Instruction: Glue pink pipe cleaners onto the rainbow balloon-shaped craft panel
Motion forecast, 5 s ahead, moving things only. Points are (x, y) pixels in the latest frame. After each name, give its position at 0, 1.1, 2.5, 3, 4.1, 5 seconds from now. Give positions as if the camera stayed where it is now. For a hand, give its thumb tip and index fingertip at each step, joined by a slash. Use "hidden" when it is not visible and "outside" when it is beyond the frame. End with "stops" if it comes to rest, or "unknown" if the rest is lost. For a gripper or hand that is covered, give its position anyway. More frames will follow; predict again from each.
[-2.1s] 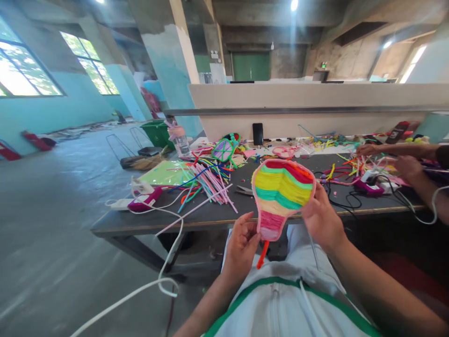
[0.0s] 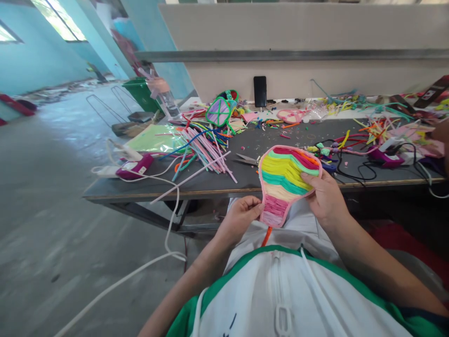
rainbow balloon-shaped craft panel: (286, 183) (288, 177) (286, 179) (283, 179) (275, 177) (266, 182)
left hand: (268, 204)/(265, 212) (271, 210)/(265, 216) (270, 220)/(269, 218) (280, 211)/(282, 207) (255, 161)/(259, 158) (255, 144)/(254, 145)
right hand: (300, 174)/(303, 160) (302, 170)/(307, 156) (300, 171)/(303, 157) (298, 170)/(301, 157) (293, 150)/(289, 147) (280, 159)/(271, 148)

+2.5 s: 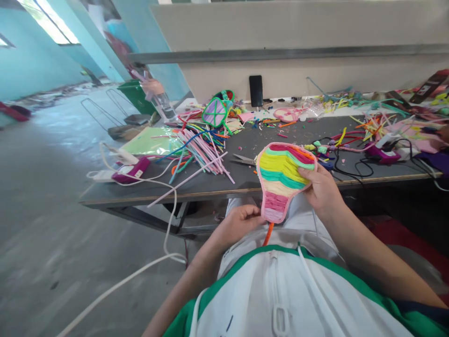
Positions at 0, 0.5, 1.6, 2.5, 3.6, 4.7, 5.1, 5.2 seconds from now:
rainbow balloon-shaped craft panel: (283, 178) (280, 178) (271, 176) (262, 181) (257, 179) (261, 174) stops
left hand: (268, 219)/(267, 218) (277, 210)/(280, 207) (250, 161)/(254, 158) (249, 143)/(249, 144) (244, 143)/(245, 145) (249, 179)/(249, 178) (250, 185)/(252, 183) (251, 189)/(254, 185)
right hand: (297, 169)/(299, 156) (294, 168)/(297, 156) (288, 148)/(284, 145) (275, 158)/(267, 147) (267, 142)/(260, 141) (270, 150)/(266, 148) stops

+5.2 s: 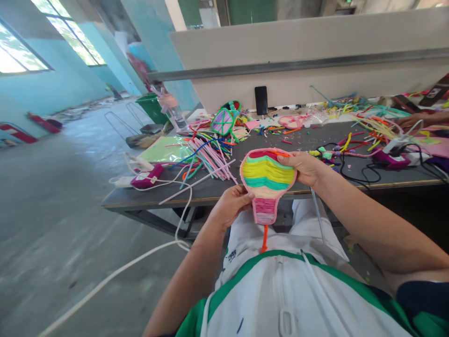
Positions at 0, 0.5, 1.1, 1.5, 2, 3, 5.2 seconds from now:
rainbow balloon-shaped craft panel: (267, 181) (263, 180) (267, 177) (265, 178) (269, 175) (279, 175) (265, 169)
left hand: (257, 194)/(259, 190) (255, 195)/(254, 191) (269, 206)/(270, 196) (273, 208)/(271, 198) (266, 201)/(269, 198) (275, 212)/(277, 211) (231, 170)/(231, 179)
right hand: (274, 159)/(270, 158) (272, 196)/(267, 187) (274, 191)/(271, 182) (272, 195)/(268, 184) (276, 191)/(271, 180) (287, 189)/(284, 181) unknown

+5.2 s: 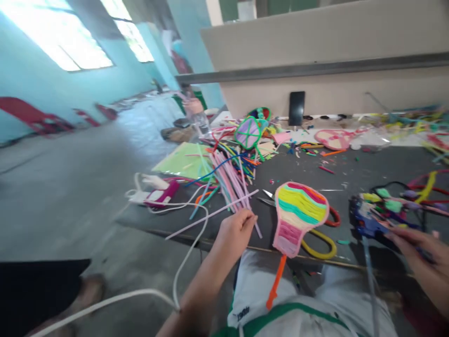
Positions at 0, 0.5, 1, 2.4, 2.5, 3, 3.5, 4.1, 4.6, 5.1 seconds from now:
pink and cream balloon-shaped craft panel: (333, 139) (333, 139) (333, 139) (333, 139) (333, 139) (333, 139) (333, 139) (333, 139) (329, 137) (329, 125)
left hand: (252, 216)/(251, 226) (215, 213)/(212, 226) (204, 207)/(201, 223) (219, 193)/(225, 187) (225, 194)/(231, 191) (223, 190)/(232, 191) (228, 190)/(231, 189) (225, 196)/(230, 191) stops

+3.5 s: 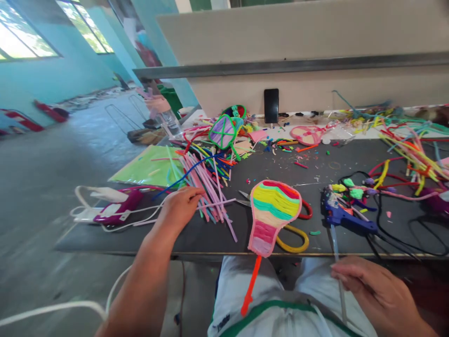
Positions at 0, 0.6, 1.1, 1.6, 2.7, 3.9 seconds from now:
pink and cream balloon-shaped craft panel: (307, 135) (307, 135) (303, 134) (302, 123) (303, 134) (322, 70)
left hand: (200, 195)/(205, 194) (198, 201)/(205, 195) (199, 200)/(206, 193) (198, 200)/(206, 193) (184, 199)/(193, 195) (190, 198)/(195, 196)
right hand: (346, 272)/(336, 271) (344, 274)/(338, 279) (300, 143)/(301, 137) (312, 125)/(313, 120) (267, 144)/(264, 141) (329, 69)/(333, 65)

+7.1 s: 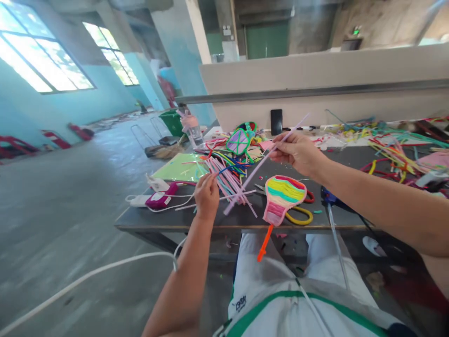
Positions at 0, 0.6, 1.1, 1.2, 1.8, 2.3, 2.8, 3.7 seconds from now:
rainbow balloon-shaped craft panel: (282, 197) (282, 197) (282, 197) (282, 197) (284, 193) (284, 194) (282, 200) (276, 220)
pale pink pipe cleaner: (265, 160) (281, 198) (280, 201) (281, 202) (272, 214) (273, 217) (275, 229) (270, 238)
left hand: (216, 178)/(220, 173) (273, 215)/(278, 206) (274, 215)/(280, 214) (274, 215)/(279, 213) (266, 211)/(268, 206) (280, 215)/(274, 206) (283, 227)/(280, 220) (270, 209)/(250, 190)
right hand: (275, 143)/(276, 140) (286, 183)/(289, 174) (289, 175)/(290, 172) unknown

